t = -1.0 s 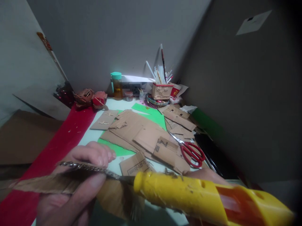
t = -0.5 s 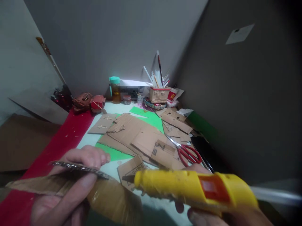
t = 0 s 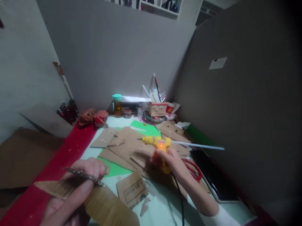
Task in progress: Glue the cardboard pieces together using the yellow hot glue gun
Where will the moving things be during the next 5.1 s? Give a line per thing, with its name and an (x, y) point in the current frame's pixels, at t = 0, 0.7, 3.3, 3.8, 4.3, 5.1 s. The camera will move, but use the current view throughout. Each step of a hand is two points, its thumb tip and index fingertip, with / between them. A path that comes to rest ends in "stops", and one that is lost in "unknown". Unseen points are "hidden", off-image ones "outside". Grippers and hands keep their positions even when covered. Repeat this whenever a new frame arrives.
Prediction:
yellow hot glue gun: (161, 148) (152, 152) stops
curved taped cardboard piece: (97, 201) (119, 185) hidden hidden (155, 187) (156, 198)
left hand: (85, 176)/(84, 178) (112, 166)/(112, 167) unknown
right hand: (154, 147)/(154, 161) (143, 193)/(147, 184) unknown

